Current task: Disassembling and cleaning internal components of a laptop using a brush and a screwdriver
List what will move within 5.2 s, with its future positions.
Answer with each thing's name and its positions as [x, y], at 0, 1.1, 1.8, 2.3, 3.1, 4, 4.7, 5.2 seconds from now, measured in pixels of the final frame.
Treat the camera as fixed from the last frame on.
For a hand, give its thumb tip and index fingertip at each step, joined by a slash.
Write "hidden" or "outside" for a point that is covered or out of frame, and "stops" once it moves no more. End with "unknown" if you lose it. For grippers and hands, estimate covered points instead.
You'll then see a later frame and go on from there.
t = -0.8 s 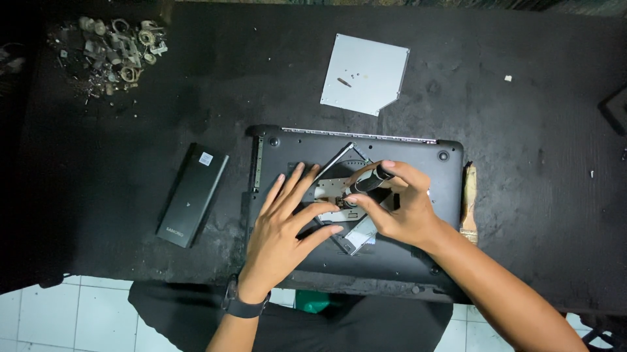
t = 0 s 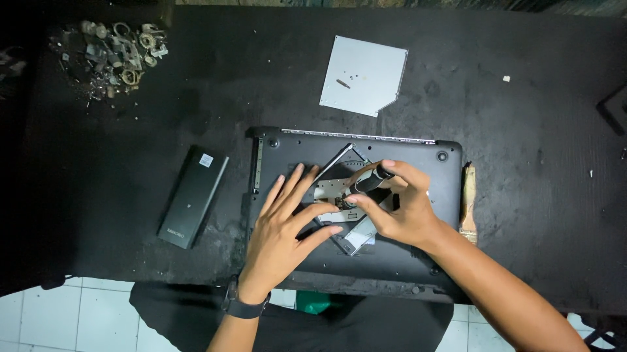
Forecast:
black and silver screwdriver: [367, 182] [367, 182] [367, 184] [364, 188] [365, 189] [360, 197] stops
right hand: [353, 196]/[386, 168] [353, 197]/[382, 166] [353, 198]/[386, 171] [348, 205]/[378, 176] [350, 206]/[380, 177] [348, 207]/[370, 188] [347, 210]/[371, 193] [346, 208]/[376, 192]

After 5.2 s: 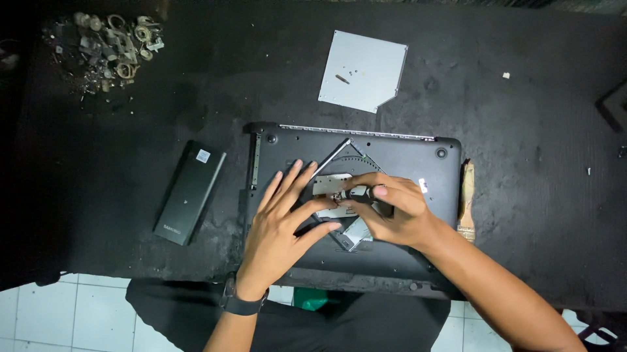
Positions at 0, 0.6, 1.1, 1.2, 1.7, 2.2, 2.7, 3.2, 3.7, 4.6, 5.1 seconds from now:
black and silver screwdriver: [360, 194] [360, 195] [357, 198] [356, 197] [359, 195] [364, 188] [375, 184] [366, 189] stops
right hand: [345, 204]/[376, 187] [346, 204]/[376, 189] [345, 206]/[368, 192] [347, 204]/[368, 193] [344, 204]/[373, 189] [349, 198]/[384, 182] [355, 194]/[400, 174] [349, 204]/[385, 178] stops

